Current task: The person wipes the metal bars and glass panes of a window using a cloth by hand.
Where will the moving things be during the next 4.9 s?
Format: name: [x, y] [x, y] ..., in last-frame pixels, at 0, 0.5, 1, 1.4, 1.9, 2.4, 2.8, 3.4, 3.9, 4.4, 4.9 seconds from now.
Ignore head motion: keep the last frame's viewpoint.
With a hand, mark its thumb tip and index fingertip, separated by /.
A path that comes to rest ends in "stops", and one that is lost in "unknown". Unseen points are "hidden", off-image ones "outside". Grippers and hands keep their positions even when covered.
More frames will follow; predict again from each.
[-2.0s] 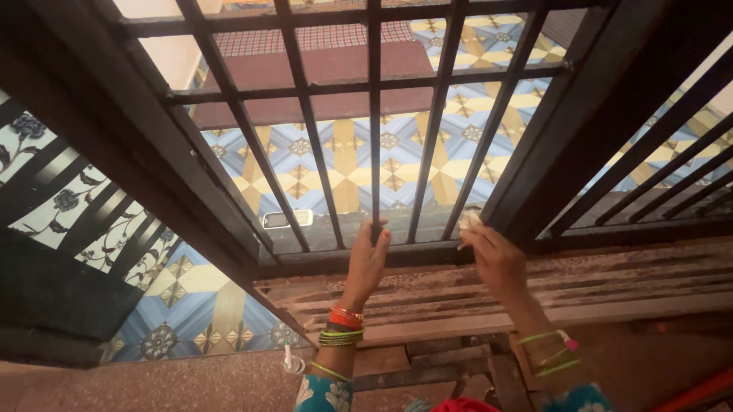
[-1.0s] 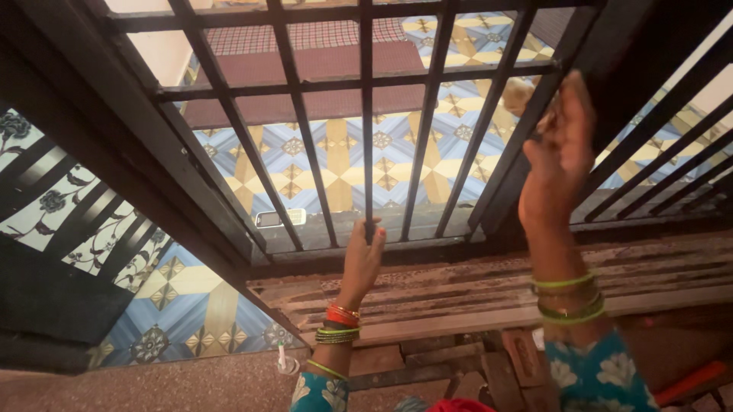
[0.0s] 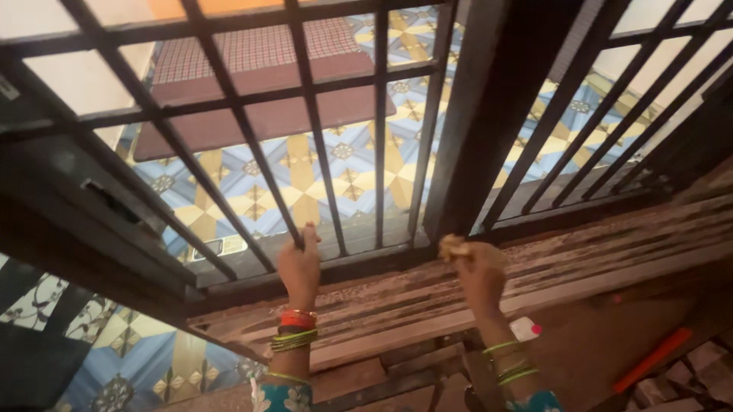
small beige cloth: [454, 247] [487, 206] [479, 221] [473, 232] [578, 63] [496, 194] [512, 248] [534, 161] [555, 141] [515, 217] [562, 173]
left hand: [310, 225]/[314, 238] [302, 224]/[299, 233] stops
right hand: [459, 256]/[467, 246] [480, 209]/[479, 206] [520, 153]/[517, 134] [469, 234]/[475, 225] [581, 82]/[578, 68] [500, 203]/[488, 197] [523, 241]/[520, 235] [535, 164]/[538, 168] [547, 139]/[539, 134] [520, 220]/[530, 220] [551, 167]/[557, 163]

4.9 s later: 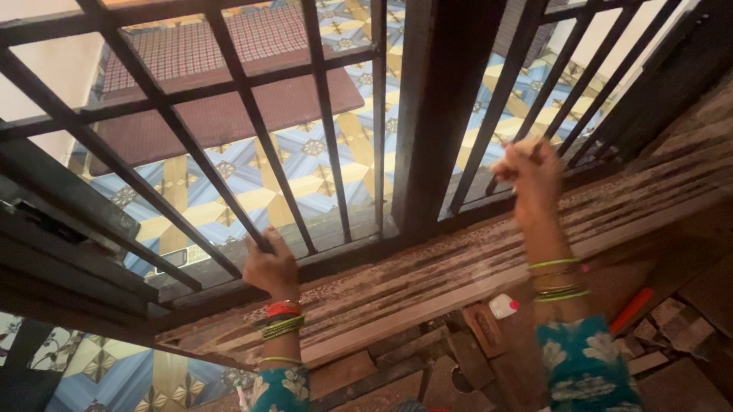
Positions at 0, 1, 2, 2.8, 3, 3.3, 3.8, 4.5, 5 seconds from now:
small beige cloth: [521, 151] [489, 188] [493, 204] [555, 179] [594, 172] [630, 169] [582, 179] [600, 172] [550, 179]
left hand: [269, 227]/[265, 234] [270, 224]/[268, 233] [262, 227]/[260, 232] [244, 238]/[247, 239] unknown
right hand: [510, 145]/[516, 141] [482, 195]/[486, 191] [460, 225]/[467, 212] [512, 203]/[521, 192] [548, 187]/[557, 184] [579, 176]/[589, 168] [537, 186]/[548, 183] [560, 176]/[568, 176] [519, 187]/[521, 187]

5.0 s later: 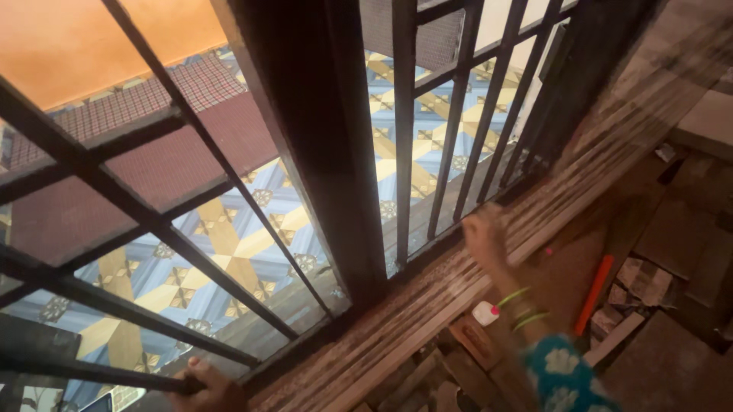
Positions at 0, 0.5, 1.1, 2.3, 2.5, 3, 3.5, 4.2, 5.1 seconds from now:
small beige cloth: [490, 211] [478, 231] [490, 113] [440, 223] [446, 170] [449, 166] [432, 244] [489, 145] [477, 215]
left hand: [197, 365]/[200, 368] [199, 348]/[201, 357] stops
right hand: [465, 224]/[467, 223] [465, 239]/[471, 221] [482, 117]/[500, 82] [434, 219]/[436, 213] [443, 169]/[439, 164] [434, 153]/[439, 155] [422, 246]/[438, 220] [479, 149]/[494, 120] [476, 221]/[481, 211]

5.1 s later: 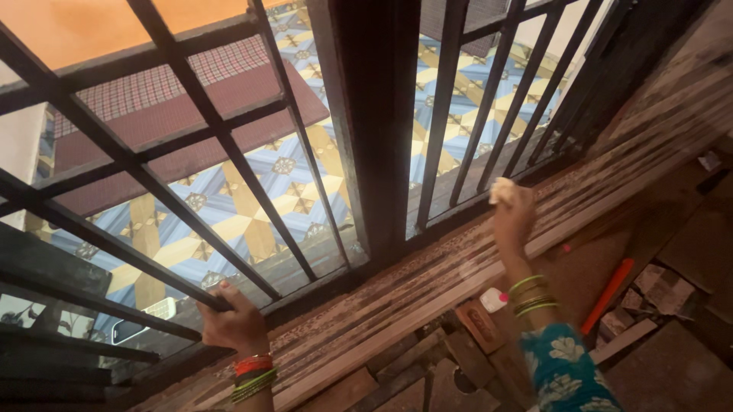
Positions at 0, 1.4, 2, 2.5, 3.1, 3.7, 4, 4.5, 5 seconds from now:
small beige cloth: [503, 191] [509, 183] [570, 109] [592, 65] [540, 171] [602, 97] [665, 8] [583, 123] [585, 143]
right hand: [501, 196]/[507, 188] [504, 187]/[516, 169] [558, 106]/[573, 91] [586, 71]/[586, 58] [536, 172]/[547, 172] [605, 100]/[601, 101] [663, 5]/outside [572, 127]/[578, 124] [580, 144]/[584, 133]

